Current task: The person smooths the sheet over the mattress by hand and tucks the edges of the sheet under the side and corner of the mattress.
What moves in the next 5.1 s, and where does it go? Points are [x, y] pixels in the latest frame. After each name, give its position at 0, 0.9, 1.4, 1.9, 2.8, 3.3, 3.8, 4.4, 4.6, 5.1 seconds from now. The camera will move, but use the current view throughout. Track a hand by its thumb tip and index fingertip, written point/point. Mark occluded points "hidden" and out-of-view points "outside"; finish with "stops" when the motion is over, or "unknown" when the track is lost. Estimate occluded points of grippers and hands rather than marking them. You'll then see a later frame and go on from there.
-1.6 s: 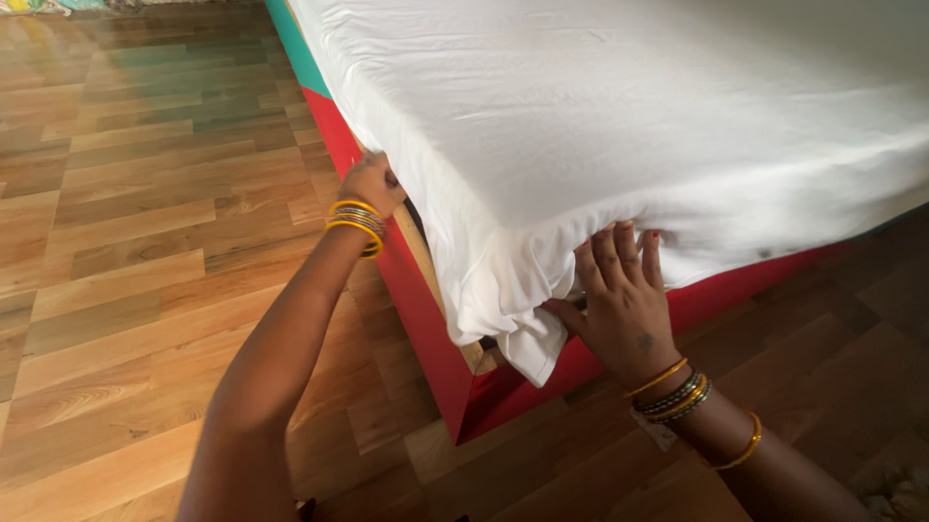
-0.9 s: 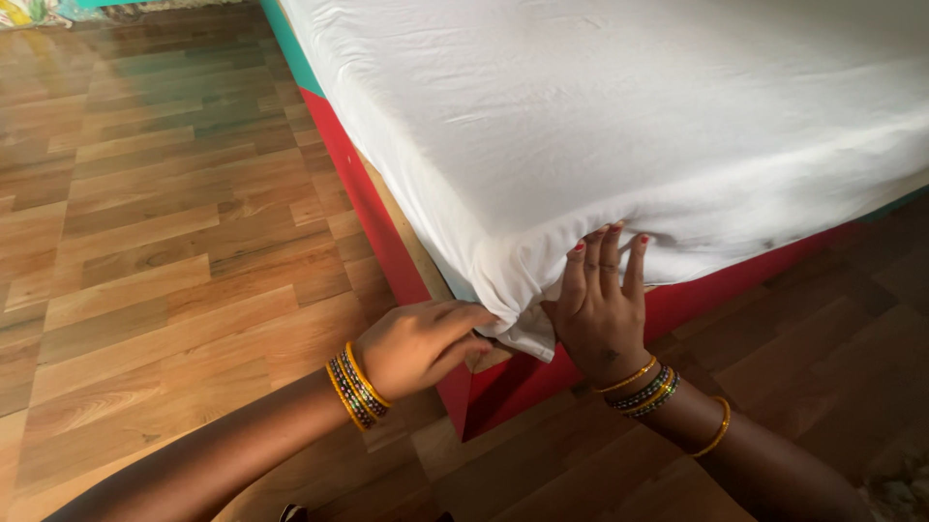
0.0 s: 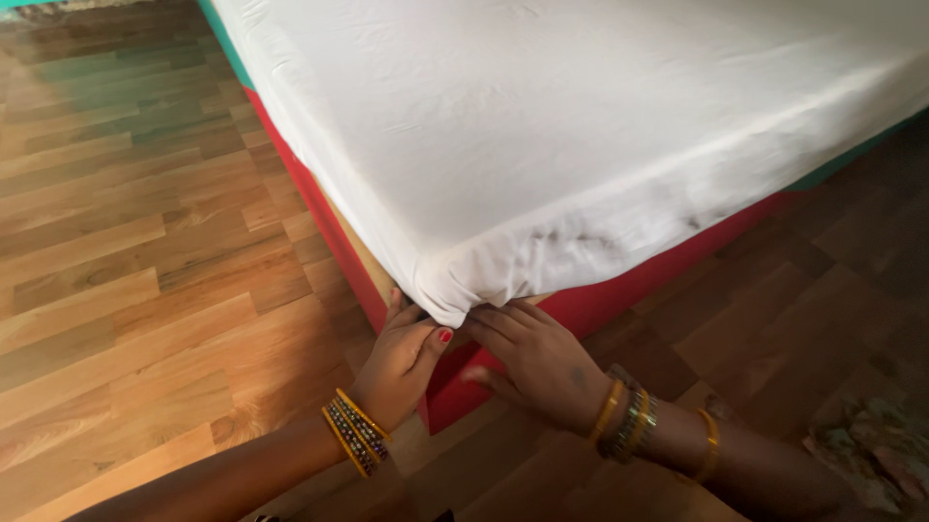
white bed sheet: [537, 116] [551, 132] [551, 132] [545, 123] [527, 134] [512, 148] [507, 150] [513, 157] [504, 153] [490, 144]
left hand: [445, 332]/[459, 330] [452, 357]/[440, 334] [455, 309]/[507, 282] [473, 319]/[510, 288] [525, 329]/[534, 287] [542, 334]/[534, 300] [537, 329]/[532, 292] [560, 346]/[561, 308] [567, 327]/[577, 308] [556, 306]/[549, 274]
right hand: [467, 377]/[463, 319] [462, 380]/[461, 330] [462, 364]/[465, 332] [503, 392]/[485, 364] [586, 301]/[582, 271] [569, 313]/[574, 290] [582, 316]/[564, 290] [576, 321]/[578, 301] [587, 338]/[571, 292] [603, 307]/[596, 263]

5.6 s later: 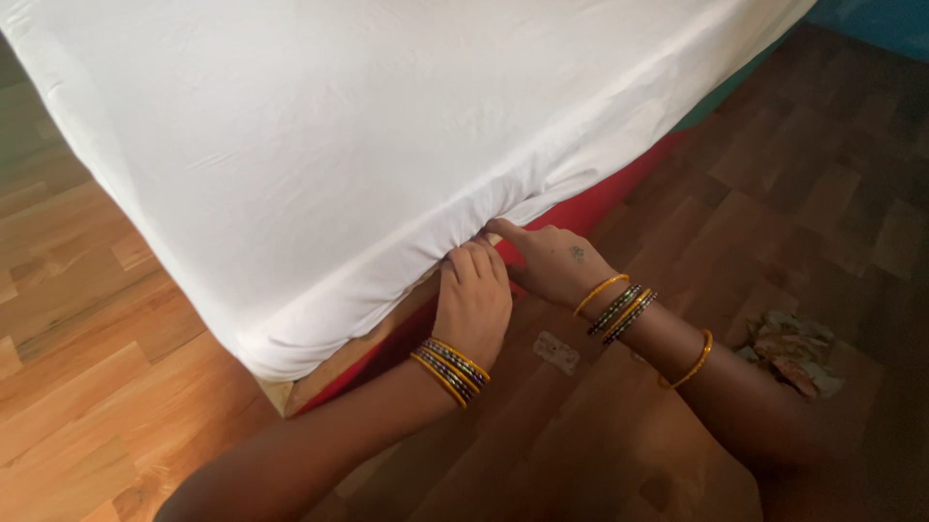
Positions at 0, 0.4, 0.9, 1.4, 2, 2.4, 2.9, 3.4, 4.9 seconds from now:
white bed sheet: [348, 123] [347, 130] [353, 116] [342, 110] [342, 155] [360, 150] [369, 147] [375, 134] [380, 93]
left hand: [489, 277]/[475, 233] [484, 270]/[470, 245] [511, 273]/[485, 222] [525, 259]/[504, 219] [514, 237]/[496, 234] [518, 239]/[505, 227] [524, 253]/[514, 217] [532, 251]/[527, 215] [551, 222]/[547, 191]
right hand: [499, 267]/[490, 225] [500, 276]/[491, 241] [531, 254]/[531, 207] [538, 224]/[524, 200] [515, 236]/[515, 221] [561, 264]/[554, 219] [562, 238]/[554, 199] [562, 215]/[557, 205] [575, 195]/[562, 184]

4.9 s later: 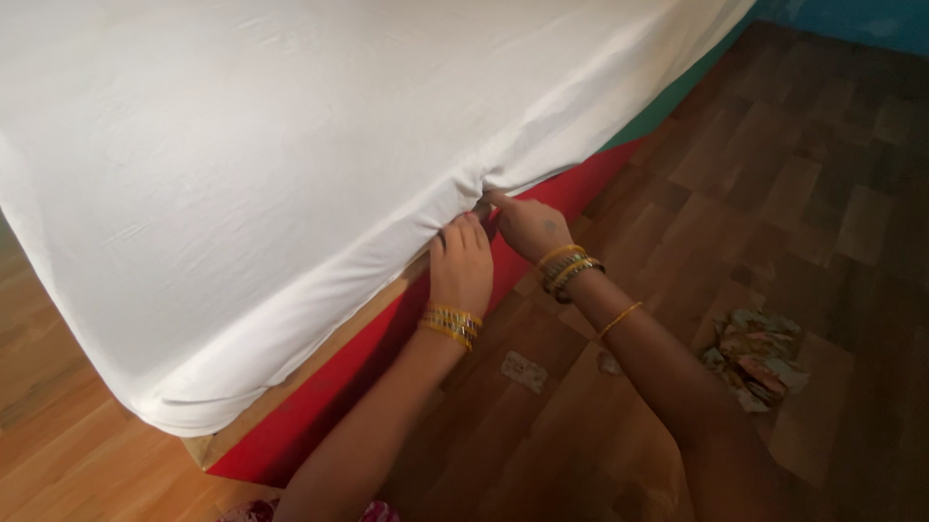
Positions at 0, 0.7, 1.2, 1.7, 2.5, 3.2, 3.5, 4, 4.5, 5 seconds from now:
white bed sheet: [290, 145] [296, 143] [295, 136] [296, 141] [297, 165] [340, 143] [353, 125] [369, 118] [324, 154] [288, 178]
left hand: [477, 244]/[469, 214] [479, 220]/[472, 224] [485, 231]/[476, 216] [488, 232]/[480, 198] [484, 255]/[477, 212] [494, 275]/[476, 231] [493, 271]/[483, 230] [497, 244]/[487, 218] [483, 254]/[471, 244] [500, 291]/[483, 283]
right hand: [504, 213]/[491, 204] [513, 239]/[506, 196] [500, 217]/[494, 205] [519, 214]/[500, 191] [534, 224]/[523, 170] [536, 194]/[529, 187] [549, 177]/[539, 171] [542, 171]/[533, 171] [526, 212]/[517, 200] [530, 242]/[517, 233]

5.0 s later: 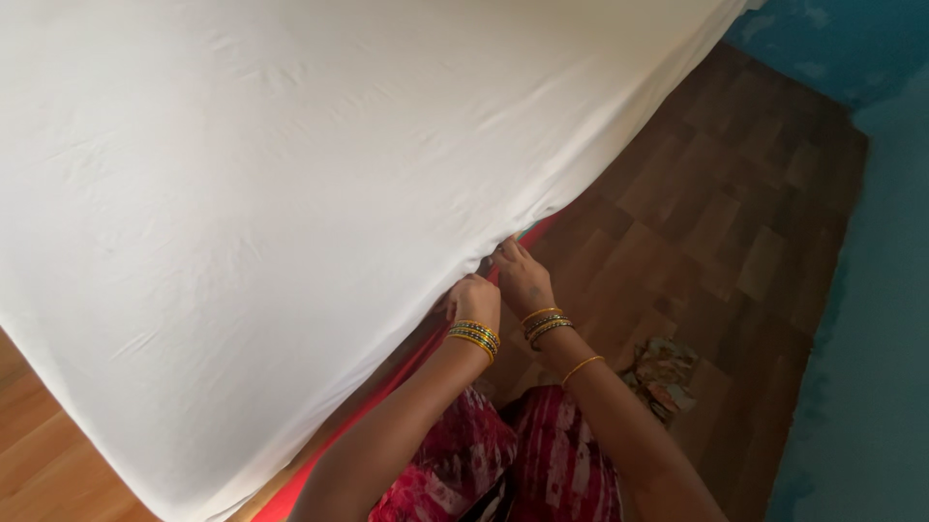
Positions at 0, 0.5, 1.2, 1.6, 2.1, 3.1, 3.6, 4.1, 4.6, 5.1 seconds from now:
white bed sheet: [290, 188] [286, 175] [300, 168] [315, 160] [380, 159] [466, 116] [474, 98] [480, 91] [467, 82] [473, 89]
left hand: [474, 303]/[461, 295] [488, 296]/[482, 296] [486, 305]/[478, 306] [454, 287]/[444, 286] [448, 276]/[437, 257] [529, 225]/[513, 206] [515, 220]/[510, 215] [500, 212]/[491, 207] stops
right hand: [505, 269]/[495, 260] [512, 257]/[507, 257] [512, 259]/[515, 260] [492, 257]/[496, 254] [483, 254]/[481, 234] [526, 223]/[526, 193] [531, 205]/[529, 195] [532, 202]/[527, 185] [536, 214]/[537, 185] [540, 193]/[538, 172]

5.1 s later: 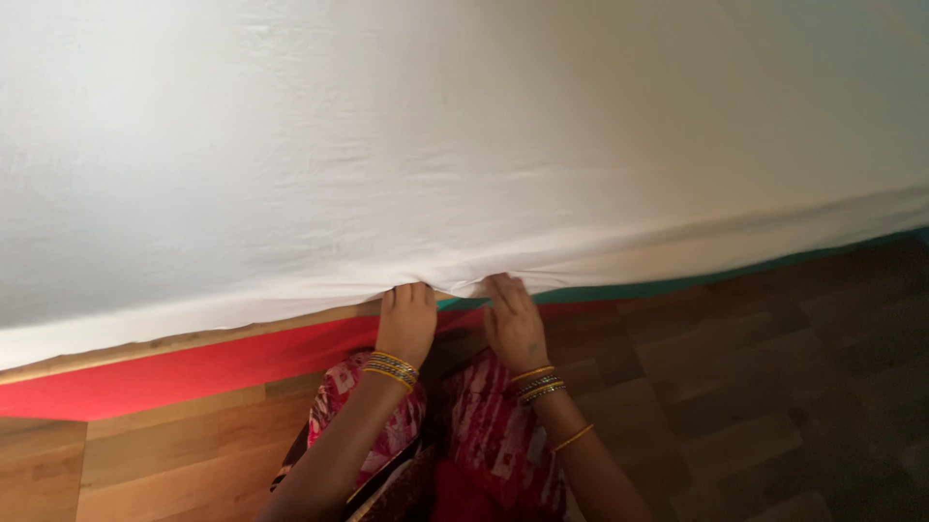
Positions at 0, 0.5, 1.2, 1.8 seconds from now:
white bed sheet: [443, 145] [455, 157] [448, 167] [448, 160]
left hand: [426, 304]/[421, 289] [463, 336]/[464, 302] [474, 314]/[467, 286] [478, 330]/[488, 291]
right hand: [490, 305]/[494, 276] [482, 315]/[491, 292] [481, 349]/[492, 308] [507, 299]/[502, 272]

